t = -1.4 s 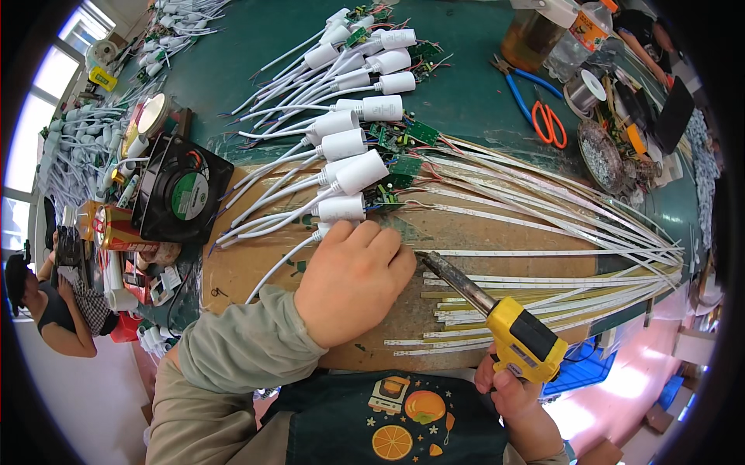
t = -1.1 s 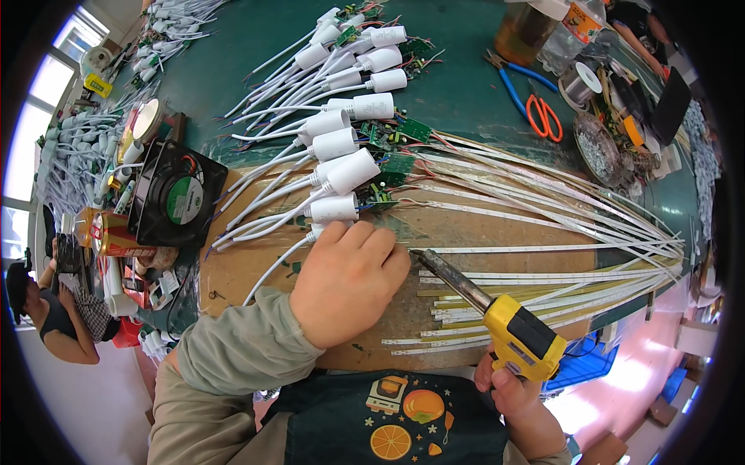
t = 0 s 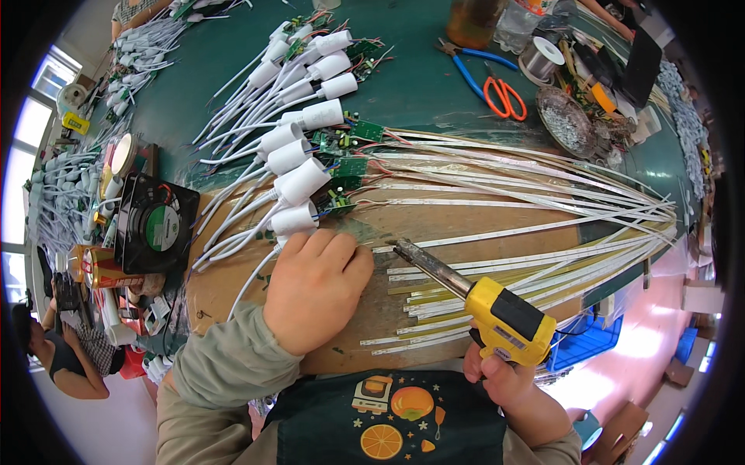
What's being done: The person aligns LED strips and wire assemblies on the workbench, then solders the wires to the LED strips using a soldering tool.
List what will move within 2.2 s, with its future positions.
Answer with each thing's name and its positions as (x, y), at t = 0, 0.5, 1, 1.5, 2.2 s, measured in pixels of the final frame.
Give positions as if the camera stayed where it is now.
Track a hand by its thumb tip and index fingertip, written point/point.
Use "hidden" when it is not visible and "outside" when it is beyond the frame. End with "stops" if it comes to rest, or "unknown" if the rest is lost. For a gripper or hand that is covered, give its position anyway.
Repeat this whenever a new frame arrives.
yellow and black soldering gun: (497, 314) (646, 234) (561, 282) (509, 325) (503, 320)
right hand: (479, 366)/(475, 321) (619, 246)/(617, 223) (543, 331)/(537, 283) (488, 367)/(485, 362) (486, 367)/(485, 334)

